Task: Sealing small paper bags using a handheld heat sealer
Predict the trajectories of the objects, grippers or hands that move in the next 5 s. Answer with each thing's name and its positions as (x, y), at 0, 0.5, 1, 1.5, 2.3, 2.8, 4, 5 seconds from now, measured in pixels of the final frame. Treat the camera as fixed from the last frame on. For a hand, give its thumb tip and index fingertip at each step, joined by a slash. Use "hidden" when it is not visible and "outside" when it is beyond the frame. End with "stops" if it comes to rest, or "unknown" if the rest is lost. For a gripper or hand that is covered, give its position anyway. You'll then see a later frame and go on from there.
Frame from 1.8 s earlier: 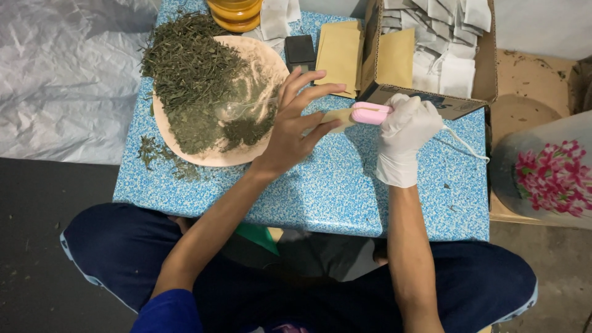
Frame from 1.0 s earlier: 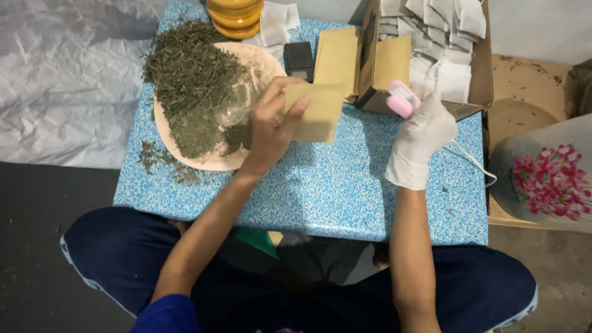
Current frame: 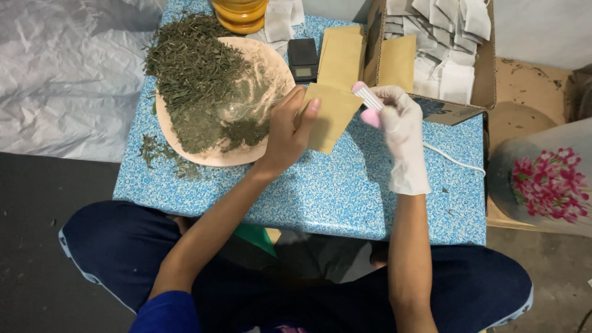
pink handheld heat sealer: (370, 105) (382, 101) (388, 102) (356, 108) (350, 117) (337, 130) (343, 124) (357, 118)
brown paper pouch: (330, 116) (332, 118) (331, 114) (331, 129) (328, 133) (319, 146) (320, 132) (337, 134)
left hand: (312, 101)/(317, 115) (323, 106)/(323, 120) (317, 102)/(315, 117) (325, 108)/(329, 116) (327, 122)/(332, 120) (342, 137)/(320, 134) (347, 138)/(334, 122) (348, 128)/(352, 125)
right hand: (377, 110)/(370, 95) (350, 110)/(383, 82) (348, 122)/(375, 95) (335, 128)/(354, 101) (332, 132)/(351, 117) (333, 140)/(338, 129) (361, 112)/(368, 125) (383, 107)/(378, 121)

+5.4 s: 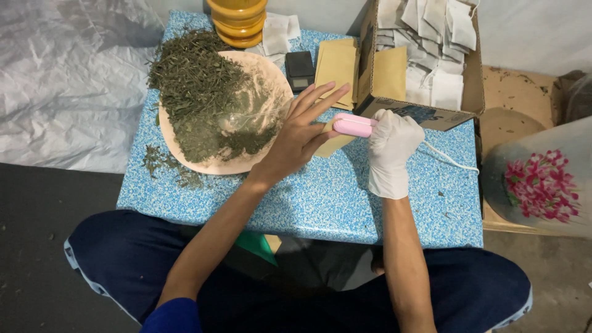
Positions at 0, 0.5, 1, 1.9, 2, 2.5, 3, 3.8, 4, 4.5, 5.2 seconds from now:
pink handheld heat sealer: (356, 125) (362, 126) (368, 124) (404, 114) (404, 116) (369, 125) (319, 149) (344, 158) stops
brown paper pouch: (333, 139) (332, 136) (330, 133) (295, 110) (299, 110) (306, 115) (304, 113) (316, 127) (329, 122) (371, 99) (418, 46)
left hand: (343, 133)/(335, 139) (341, 130)/(340, 131) (332, 124)/(340, 120) (282, 106)/(291, 102) (287, 107)/(293, 105) (298, 108)/(302, 108) (294, 106)/(298, 108) (309, 111)/(313, 116) (319, 116)/(323, 106) (346, 101)/(345, 89) (406, 79)/(411, 61)
right hand: (382, 115)/(377, 128) (396, 113)/(380, 130) (400, 111)/(381, 126) (433, 107)/(409, 127) (422, 108)/(410, 126) (390, 114)/(382, 133) (324, 133)/(339, 139) (327, 129)/(333, 127) (340, 121)/(345, 115) (362, 116)/(362, 108) (424, 66)/(415, 61)

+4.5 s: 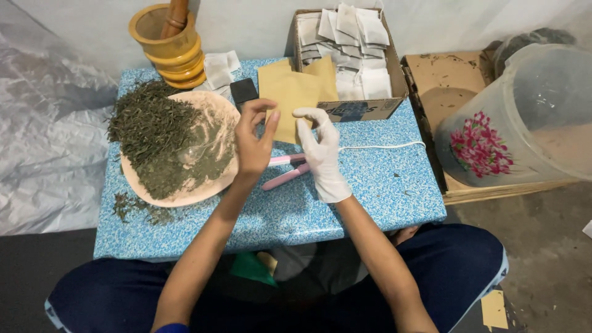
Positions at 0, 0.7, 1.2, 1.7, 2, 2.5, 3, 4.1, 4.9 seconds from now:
brown paper pouch: (296, 105) (329, 55) (319, 67) (321, 71) (320, 76) stops
white tea bag: hidden hidden hidden hidden hidden hidden (372, 78) (384, 66) (367, 72)
left hand: (276, 112)/(273, 102) (329, 82)/(328, 66) (324, 90)/(327, 77) (329, 93)/(328, 89) (331, 96)/(330, 82) (373, 83)/(365, 86) (371, 95)/(372, 94) (381, 77)/(382, 64) (368, 77)/(374, 56)
right hand: (296, 122)/(295, 115) (343, 68)/(334, 65) (328, 70)/(335, 72) (327, 73)/(335, 79) (375, 59)/(367, 58) (413, 61)/(393, 64) (388, 63)/(380, 83) (393, 61)/(404, 48) (389, 60)/(383, 57)

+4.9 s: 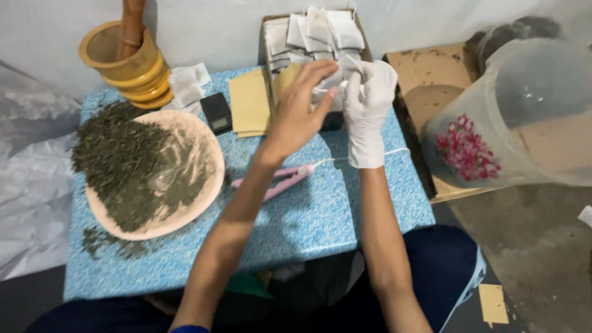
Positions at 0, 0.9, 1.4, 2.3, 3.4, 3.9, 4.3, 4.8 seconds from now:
pink handheld heat sealer: (282, 179) (282, 179) (282, 179) (282, 179) (282, 179) (296, 146) (283, 138) (278, 143)
white tea bag: (335, 85) (262, 162) (248, 164) (257, 158) (244, 156) (230, 146) (240, 156) (243, 158)
left hand: (334, 93)/(339, 69) (257, 162)/(252, 171) (247, 160)/(249, 158) (248, 159)/(247, 158) (231, 154)/(233, 153) (215, 148)/(222, 149) (222, 155)/(232, 153) (229, 154)/(243, 154)
right hand: (359, 70)/(351, 68) (274, 148)/(272, 151) (261, 152)/(258, 153) (291, 143)/(278, 138) (261, 213)/(262, 167) (280, 167)/(297, 144) (264, 167)/(280, 123) (259, 168)/(280, 136)

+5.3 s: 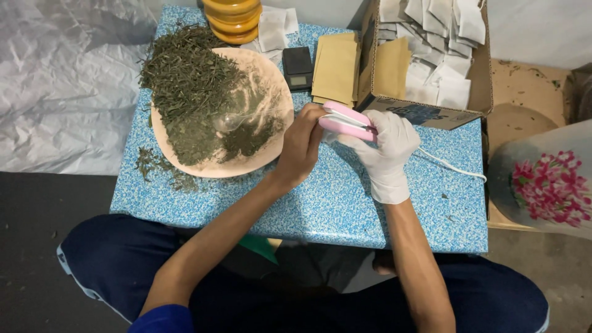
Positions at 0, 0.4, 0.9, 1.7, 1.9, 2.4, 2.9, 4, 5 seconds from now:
pink handheld heat sealer: (351, 122) (350, 123) (350, 122) (343, 125) (341, 126) (338, 124) (340, 129) (353, 126) (355, 125)
white tea bag: (333, 132) (331, 133) (330, 132) (322, 130) (319, 130) (314, 129) (318, 133) (331, 130) (335, 132)
left hand: (321, 121)/(333, 122) (320, 119)/(331, 122) (319, 118)/(331, 122) (341, 135)/(337, 102) (340, 133)/(335, 113) (338, 131)/(333, 114) (345, 137)/(337, 121) (340, 130)/(337, 126) (342, 127)/(343, 123)
right hand: (336, 137)/(365, 119) (336, 136)/(365, 120) (335, 135)/(364, 119) (334, 139)/(359, 123) (333, 139)/(359, 126) (326, 135)/(354, 120) (364, 124)/(369, 128) (382, 119)/(378, 127) (387, 120)/(377, 128)

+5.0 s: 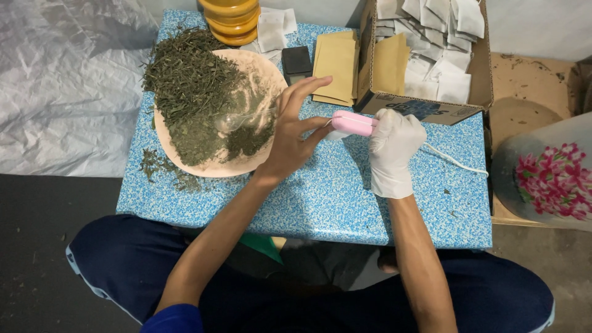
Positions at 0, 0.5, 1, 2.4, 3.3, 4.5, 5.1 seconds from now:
pink handheld heat sealer: (355, 123) (356, 122) (358, 121) (363, 120) (388, 116) (377, 114) (340, 103)
white tea bag: (335, 130) (335, 130) (334, 128) (328, 120) (311, 97) (326, 111) (313, 104)
left hand: (341, 125)/(342, 121) (339, 123)/(339, 121) (336, 121)/(339, 118) (325, 112)/(325, 112) (298, 101)/(299, 107) (317, 108)/(316, 112) (311, 109)/(315, 106)
right hand: (387, 117)/(378, 125) (385, 117)/(378, 125) (390, 117)/(381, 125) (396, 115)/(386, 125) (406, 110)/(405, 119) (350, 131)/(387, 104) (321, 130)/(342, 91)

